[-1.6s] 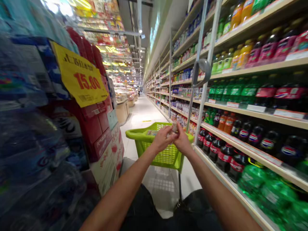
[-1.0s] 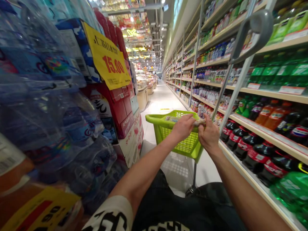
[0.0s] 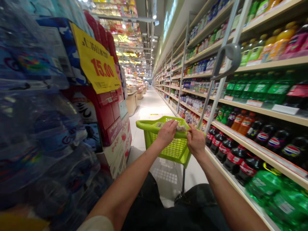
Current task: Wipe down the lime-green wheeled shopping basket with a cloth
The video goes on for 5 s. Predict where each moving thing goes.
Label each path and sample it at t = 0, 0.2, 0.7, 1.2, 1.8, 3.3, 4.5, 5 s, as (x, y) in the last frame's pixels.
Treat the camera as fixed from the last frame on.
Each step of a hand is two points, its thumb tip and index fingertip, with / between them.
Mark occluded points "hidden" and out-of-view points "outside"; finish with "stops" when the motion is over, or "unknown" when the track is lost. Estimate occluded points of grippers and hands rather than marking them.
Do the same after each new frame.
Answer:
small whitish cloth: (180, 128) (174, 126) (178, 128) (181, 131) (181, 131) (180, 131) (160, 124) (163, 126)
left hand: (175, 129)/(179, 124) (167, 128)/(170, 125) (174, 129)/(175, 128) (178, 132)/(179, 129) (178, 132)/(179, 129) (177, 134)/(179, 130) (157, 125)/(160, 123) (157, 126)/(163, 123)
right hand: (189, 133)/(187, 125) (187, 134)/(185, 127) (190, 135)/(188, 131) (194, 137)/(192, 134) (194, 138)/(191, 134) (194, 138)/(191, 135) (189, 135)/(186, 128) (194, 134)/(192, 124)

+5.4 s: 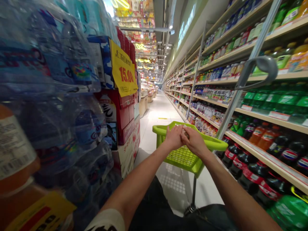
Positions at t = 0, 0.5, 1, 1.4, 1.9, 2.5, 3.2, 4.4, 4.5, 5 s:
lime-green wheeled shopping basket: (183, 150) (179, 148) (183, 147) (186, 147) (187, 145) (188, 146) (183, 146) stops
small whitish cloth: (183, 131) (204, 135) (212, 137) (202, 131) (206, 135) (199, 139) (220, 139) (190, 136) (203, 134) (209, 136)
left hand: (187, 140)/(186, 126) (180, 142)/(176, 130) (183, 142)/(181, 131) (183, 140)/(183, 131) (188, 137)/(186, 126) (201, 129)/(208, 138) (183, 134)/(182, 129) (185, 139)/(186, 130) (185, 140)/(186, 131) (184, 142)/(186, 131)
right hand: (181, 134)/(180, 127) (203, 141)/(202, 137) (213, 141)/(211, 138) (188, 138)/(186, 131) (216, 133)/(214, 128) (196, 144)/(196, 132) (219, 141)/(213, 133) (194, 139)/(188, 132) (204, 139)/(199, 132) (207, 139)/(203, 131)

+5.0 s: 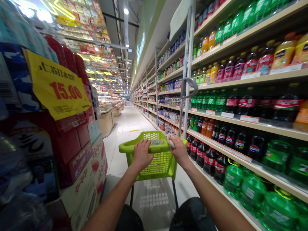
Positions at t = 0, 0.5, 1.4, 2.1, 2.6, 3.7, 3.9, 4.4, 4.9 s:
lime-green wheeled shopping basket: (152, 157) (152, 156) (151, 156) (152, 156) (153, 156) (157, 156) (158, 157) (163, 150) (168, 155)
small whitish cloth: (170, 141) (161, 145) (155, 148) (151, 146) (144, 144) (150, 145) (168, 146) (182, 143) (180, 145)
left hand: (151, 154)/(151, 141) (164, 145)/(162, 140) (154, 145)/(155, 141) (151, 144)/(152, 140) (144, 143)/(146, 140) (150, 142)/(152, 140) (169, 143)/(169, 141) (181, 142)/(181, 142) (179, 142)/(180, 141)
right hand: (170, 144)/(165, 138) (165, 152)/(166, 135) (165, 146)/(165, 137) (167, 146)/(164, 141) (166, 147)/(164, 141) (173, 146)/(173, 142) (175, 145)/(175, 141) (183, 144)/(181, 141) (188, 147)/(184, 142)

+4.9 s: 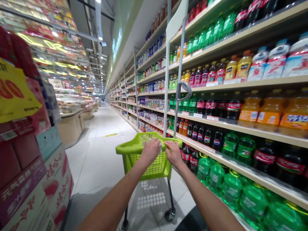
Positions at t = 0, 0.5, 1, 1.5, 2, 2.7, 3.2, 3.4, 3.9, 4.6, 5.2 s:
lime-green wheeled shopping basket: (148, 158) (151, 156) (150, 156) (152, 155) (152, 158) (141, 163) (141, 167) (144, 167) (147, 166) (144, 166) (144, 164)
small whitish cloth: (159, 146) (160, 144) (151, 143) (142, 145) (139, 146) (167, 156) (162, 156) (139, 166) (120, 170) (189, 144) (190, 148)
left hand: (158, 143)/(159, 142) (158, 144)/(160, 142) (151, 143)/(152, 141) (145, 143)/(146, 141) (138, 143)/(139, 145) (163, 154)/(166, 148) (158, 158)/(161, 153) (141, 164)/(144, 160) (117, 169)/(121, 164) (155, 160)/(152, 151) (142, 170)/(143, 160)
right hand: (167, 147)/(163, 143) (172, 147)/(168, 142) (171, 146)/(167, 142) (165, 145)/(162, 140) (159, 147)/(158, 143) (174, 147)/(171, 149) (175, 151)/(176, 148) (179, 149)/(181, 147) (169, 156)/(168, 154) (186, 144)/(186, 138) (190, 153)/(187, 146)

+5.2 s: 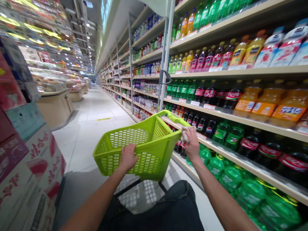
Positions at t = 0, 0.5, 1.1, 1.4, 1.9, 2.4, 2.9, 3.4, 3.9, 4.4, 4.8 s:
lime-green wheeled shopping basket: (138, 150) (137, 149) (141, 151) (143, 149) (141, 147) (140, 149) (138, 147) (138, 148) (137, 149) (136, 148) (135, 144)
small whitish cloth: (185, 135) (175, 136) (149, 156) (104, 154) (124, 150) (141, 160) (146, 161) (157, 155) (165, 157) (163, 148) (159, 134)
left hand: (135, 155)/(136, 146) (135, 156)/(137, 146) (118, 159)/(124, 147) (93, 162)/(102, 151) (103, 162)/(111, 150) (120, 160)/(128, 148) unknown
right hand: (185, 140)/(183, 133) (176, 141)/(172, 136) (151, 161)/(145, 158) (103, 165)/(99, 161) (125, 162)/(120, 158) (142, 164)/(138, 163) (146, 168)/(145, 156) (156, 160)/(151, 158) (167, 158)/(162, 156) (165, 150)/(160, 148) (164, 136)/(159, 135)

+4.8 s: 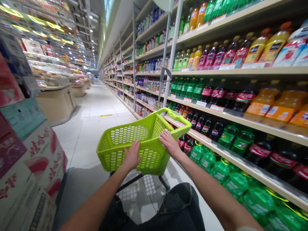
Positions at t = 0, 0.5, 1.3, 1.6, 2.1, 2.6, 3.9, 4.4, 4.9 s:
lime-green wheeled shopping basket: (137, 145) (139, 142) (142, 141) (145, 140) (146, 143) (145, 143) (142, 139) stops
small whitish cloth: (163, 135) (168, 127) (153, 133) (150, 137) (116, 150) (119, 165) (174, 122) (171, 126) (157, 132)
left hand: (137, 156)/(140, 142) (136, 151)/(139, 141) (123, 154)/(125, 141) (116, 156)/(119, 143) (98, 166)/(104, 149) (99, 166)/(104, 150) (123, 156)/(130, 142) (121, 157)/(126, 143) (115, 159)/(116, 145)
right hand: (168, 138)/(162, 136) (170, 131)/(165, 129) (154, 139)/(150, 137) (153, 143)/(147, 138) (115, 162)/(110, 160) (115, 171)/(113, 170) (171, 127)/(168, 124) (170, 130)/(166, 126) (156, 135)/(152, 132)

